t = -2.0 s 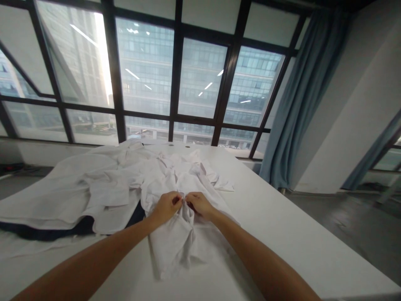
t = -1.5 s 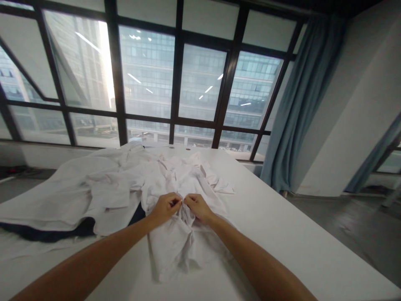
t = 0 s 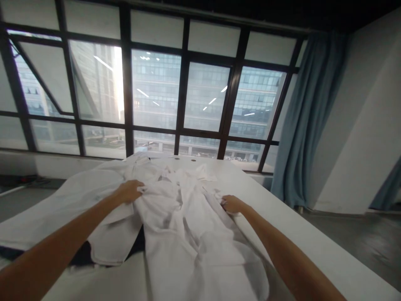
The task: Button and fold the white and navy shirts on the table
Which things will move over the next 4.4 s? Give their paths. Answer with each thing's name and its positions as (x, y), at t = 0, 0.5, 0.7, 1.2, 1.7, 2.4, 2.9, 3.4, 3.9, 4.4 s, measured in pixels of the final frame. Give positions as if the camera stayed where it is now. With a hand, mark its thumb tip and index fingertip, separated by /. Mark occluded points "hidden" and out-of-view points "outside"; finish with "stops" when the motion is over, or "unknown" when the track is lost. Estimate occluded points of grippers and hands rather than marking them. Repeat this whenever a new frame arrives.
white long-sleeved button-up shirt: (185, 226) (131, 170) (118, 186) (123, 188) (120, 189) (115, 191) (109, 191) (108, 199) (131, 214) (152, 223)
right hand: (225, 207)/(220, 203) (204, 155)/(202, 153) (187, 175)/(190, 162) (179, 186)/(183, 181) (191, 194)/(193, 194) (206, 229)/(204, 228) (207, 228)/(204, 227) (206, 226)/(203, 222) (201, 226)/(195, 215) (183, 195)/(176, 189)

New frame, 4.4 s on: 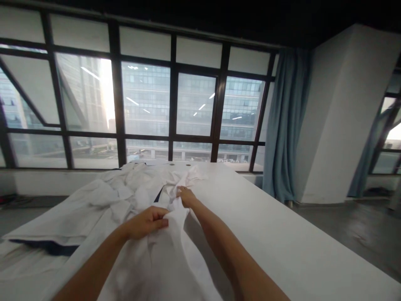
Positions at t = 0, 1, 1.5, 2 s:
white long-sleeved button-up shirt: (157, 226) (174, 223) (187, 223) (187, 235)
left hand: (170, 222)/(169, 230) (172, 269)/(173, 234) outside/(194, 286) unknown
right hand: (182, 199)/(175, 194) (248, 203)/(248, 196) unknown

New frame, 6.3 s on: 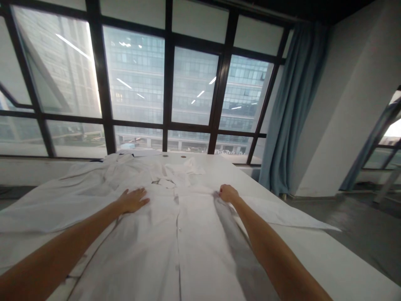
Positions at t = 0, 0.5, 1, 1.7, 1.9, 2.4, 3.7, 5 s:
white long-sleeved button-up shirt: (177, 242) (183, 259) (181, 248) (181, 248) (181, 252) (180, 252) (181, 252) (182, 245)
left hand: (144, 198)/(145, 191) (160, 226)/(164, 210) unknown
right hand: (220, 196)/(220, 194) (197, 212)/(201, 196) (193, 186)/(191, 184) (187, 191)/(190, 194) (186, 194)/(190, 190) (191, 186)/(194, 193) (191, 188)/(192, 180) (197, 186)/(193, 186)

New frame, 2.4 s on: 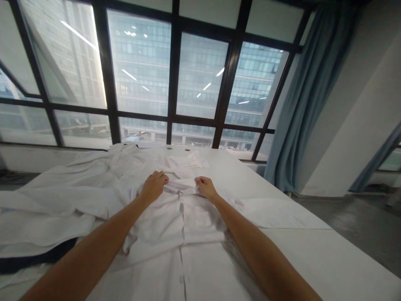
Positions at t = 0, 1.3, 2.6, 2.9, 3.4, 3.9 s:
white long-sleeved button-up shirt: (182, 241) (183, 241) (184, 234) (182, 221) (182, 224) (186, 243)
left hand: (168, 181)/(168, 183) (189, 194)/(186, 194) (170, 180)/(174, 180) (169, 176)/(166, 176) (169, 171)/(168, 166) (140, 194)/(141, 188)
right hand: (195, 177)/(197, 185) (194, 179)/(196, 171) (200, 178)/(197, 178) (194, 176)/(196, 172) (193, 175)/(192, 168) (218, 197)/(222, 192)

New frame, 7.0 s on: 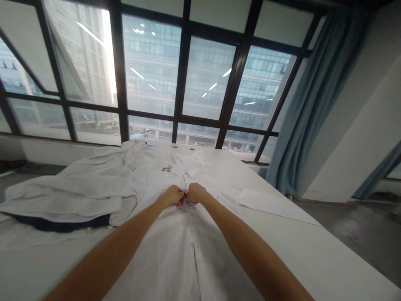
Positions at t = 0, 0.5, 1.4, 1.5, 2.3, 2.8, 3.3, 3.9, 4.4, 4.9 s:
left hand: (183, 194)/(183, 201) (189, 193)/(188, 200) (194, 192)/(189, 200) (193, 192)/(188, 200) (188, 195)/(189, 192) (174, 184)/(171, 178) (183, 192)/(183, 190) (190, 230)/(188, 230) (193, 227)/(190, 234) (195, 232)/(194, 233)

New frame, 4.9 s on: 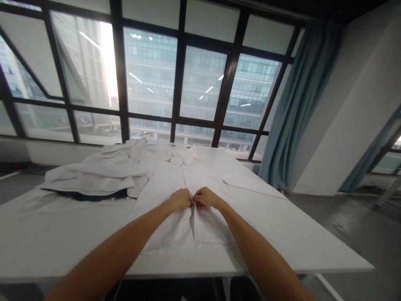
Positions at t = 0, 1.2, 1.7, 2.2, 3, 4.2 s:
left hand: (190, 203)/(189, 205) (191, 195)/(186, 201) (188, 195)/(186, 200) (187, 195)/(185, 202) (189, 194)/(186, 200) (181, 224)/(180, 226)
right hand: (195, 200)/(195, 202) (190, 197)/(191, 197) (189, 197)/(191, 198) (191, 194)/(191, 201) (190, 196)/(190, 200) (199, 224)/(200, 224)

